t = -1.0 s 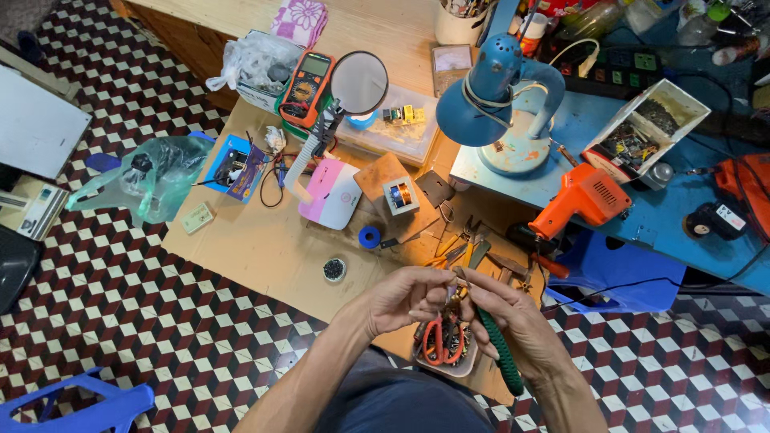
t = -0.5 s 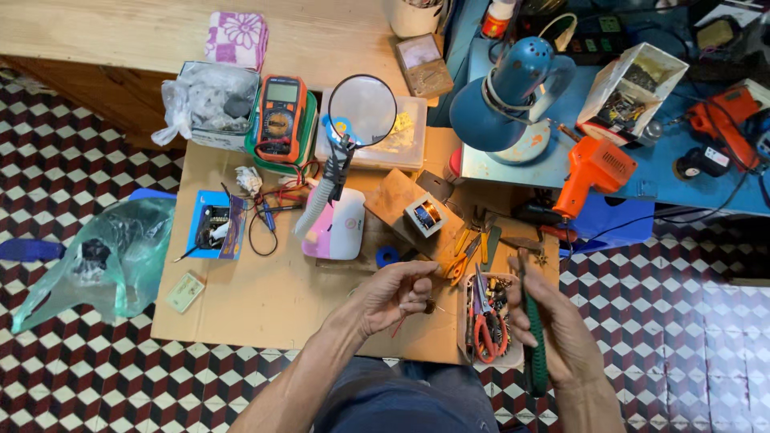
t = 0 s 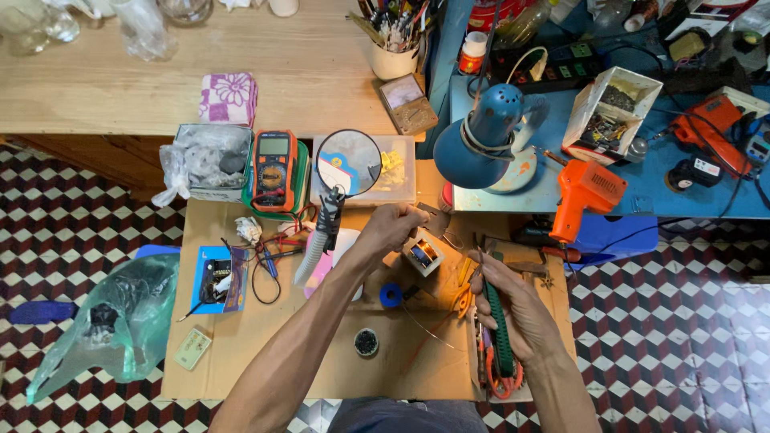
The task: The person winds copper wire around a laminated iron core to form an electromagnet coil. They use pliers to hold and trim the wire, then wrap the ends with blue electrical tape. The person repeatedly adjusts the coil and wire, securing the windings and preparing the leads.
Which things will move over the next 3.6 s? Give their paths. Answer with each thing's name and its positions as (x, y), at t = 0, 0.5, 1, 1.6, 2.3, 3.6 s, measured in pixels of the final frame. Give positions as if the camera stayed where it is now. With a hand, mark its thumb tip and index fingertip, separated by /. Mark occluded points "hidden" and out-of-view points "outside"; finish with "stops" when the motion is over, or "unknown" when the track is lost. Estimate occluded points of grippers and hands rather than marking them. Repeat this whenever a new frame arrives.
green-handled utility knife: (497, 315) (465, 262) (473, 259) (484, 261) (469, 255) (480, 279)
left hand: (429, 215)/(421, 230) (445, 209)/(438, 222) (437, 217)/(436, 227) (435, 214)/(433, 224) (434, 211)/(433, 221) (459, 221)/(458, 212)
right hand: (491, 270)/(475, 253) (458, 222)/(444, 212) (466, 221)/(448, 214) (478, 224)/(461, 215) (460, 222)/(443, 209) (478, 234)/(465, 233)

